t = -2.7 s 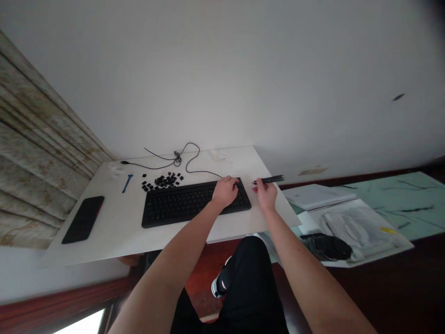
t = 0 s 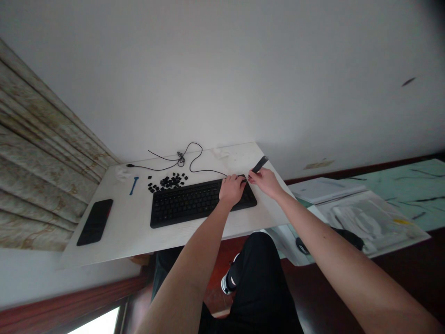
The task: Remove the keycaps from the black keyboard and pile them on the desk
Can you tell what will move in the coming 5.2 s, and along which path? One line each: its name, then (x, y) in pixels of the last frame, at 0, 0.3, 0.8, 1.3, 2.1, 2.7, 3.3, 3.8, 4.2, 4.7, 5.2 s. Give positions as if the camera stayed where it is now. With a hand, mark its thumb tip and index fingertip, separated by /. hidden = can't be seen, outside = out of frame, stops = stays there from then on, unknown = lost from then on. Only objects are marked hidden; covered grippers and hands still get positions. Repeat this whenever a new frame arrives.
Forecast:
black keycap puller: (258, 167) (246, 166) (257, 171) (260, 179) (248, 166) (253, 165) (254, 169) (249, 174) (267, 163) (273, 175) (272, 175)
left hand: (244, 184)/(244, 180) (244, 183)/(242, 182) (245, 183)/(244, 180) (245, 184)/(245, 181) (247, 183)/(242, 181) (247, 183)/(244, 181) (246, 183)/(243, 182) (245, 183)/(243, 181) (244, 181)/(243, 181) (232, 170)/(233, 171) (163, 181)/(166, 182)
right hand: (246, 173)/(248, 175) (243, 173)/(243, 173) (246, 175)/(247, 176) (249, 180)/(248, 181) (243, 174)/(244, 176) (245, 171)/(246, 174) (247, 173)/(246, 175) (243, 179)/(243, 178) (256, 165)/(256, 169) (264, 174)/(262, 179) (261, 174)/(260, 178)

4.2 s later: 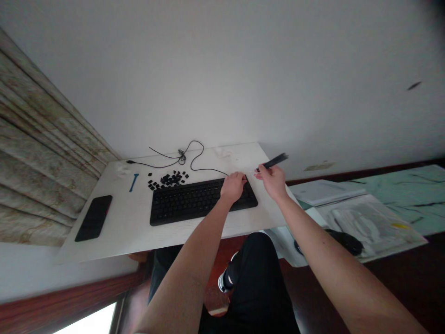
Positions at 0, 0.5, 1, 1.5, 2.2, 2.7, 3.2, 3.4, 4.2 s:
black keycap puller: (270, 164) (275, 176) (273, 176) (272, 176) (224, 163) (158, 184) (157, 185) (156, 184) (159, 193)
left hand: (245, 181)/(244, 181) (234, 169)/(235, 171) (163, 179)/(166, 180) (151, 186)/(156, 183) (147, 204)/(149, 194) (153, 205)/(154, 195) (153, 205)/(158, 202) (154, 205)/(158, 203) (157, 204)/(160, 201)
right hand: (258, 165)/(257, 169) (265, 174)/(263, 179) (263, 175)/(261, 179) (262, 175)/(261, 179) (212, 168)/(215, 169) (151, 192)/(155, 194) (153, 195)/(154, 194) (152, 194)/(154, 190) (152, 201)/(151, 201)

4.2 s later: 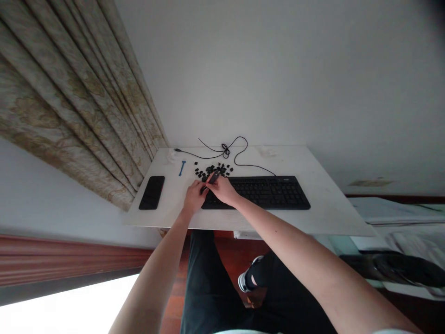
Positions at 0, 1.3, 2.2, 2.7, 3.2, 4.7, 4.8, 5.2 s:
black keycap puller: (213, 179) (209, 169) (206, 167) (221, 165) (327, 184) (331, 182) (331, 182) (245, 172)
left hand: (206, 190)/(209, 188) (206, 191)/(210, 187) (206, 192)/(209, 188) (203, 188)/(205, 183) (199, 185)/(201, 183) (205, 189)/(211, 185) stops
right hand: (206, 186)/(206, 185) (206, 177)/(205, 178) (204, 177)/(204, 175) (215, 171)/(215, 171) (311, 177)/(314, 182) unknown

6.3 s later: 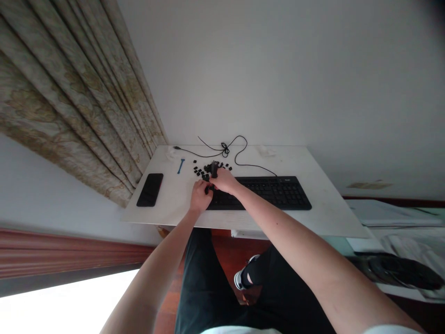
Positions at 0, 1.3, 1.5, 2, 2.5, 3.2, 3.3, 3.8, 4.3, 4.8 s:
black keycap puller: (214, 172) (218, 182) (217, 172) (216, 171) (214, 170) (217, 169) (217, 168) (218, 172) (218, 175) (216, 176)

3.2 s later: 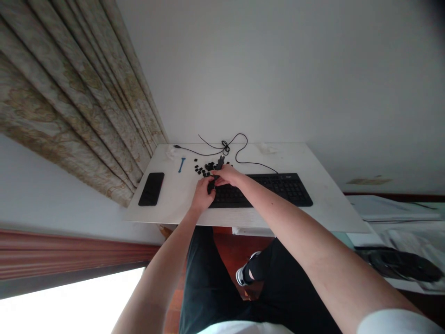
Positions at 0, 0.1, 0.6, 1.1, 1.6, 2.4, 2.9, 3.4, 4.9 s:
black keycap puller: (218, 167) (218, 167) (220, 170) (219, 173) (218, 174) (255, 162) (336, 185) hidden (228, 166)
left hand: (211, 190)/(214, 180) (211, 190)/(213, 183) (210, 191)/(214, 186) (213, 189)/(216, 187) (214, 188)/(216, 184) (207, 184)/(210, 183) (204, 180)/(205, 177) (209, 167)/(211, 167) (211, 189)/(216, 183)
right hand: (210, 173)/(212, 175) (210, 173)/(212, 175) (212, 178)/(212, 179) (213, 179)/(212, 180) (212, 180)/(210, 181) (244, 164)/(245, 166) (319, 180)/(319, 180) unknown

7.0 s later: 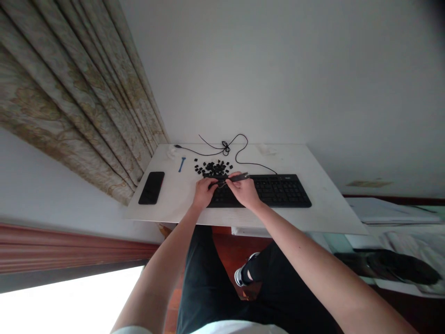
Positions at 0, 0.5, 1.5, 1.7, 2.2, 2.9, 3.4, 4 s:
black keycap puller: (236, 178) (269, 181) (329, 185) (330, 185) (317, 173) (231, 170) (226, 172) (230, 185)
left hand: (216, 185)/(218, 183) (208, 181)/(212, 179) (213, 173)/(218, 171) (217, 186)/(223, 184) (216, 189)/(222, 184) (219, 188)/(222, 184) stops

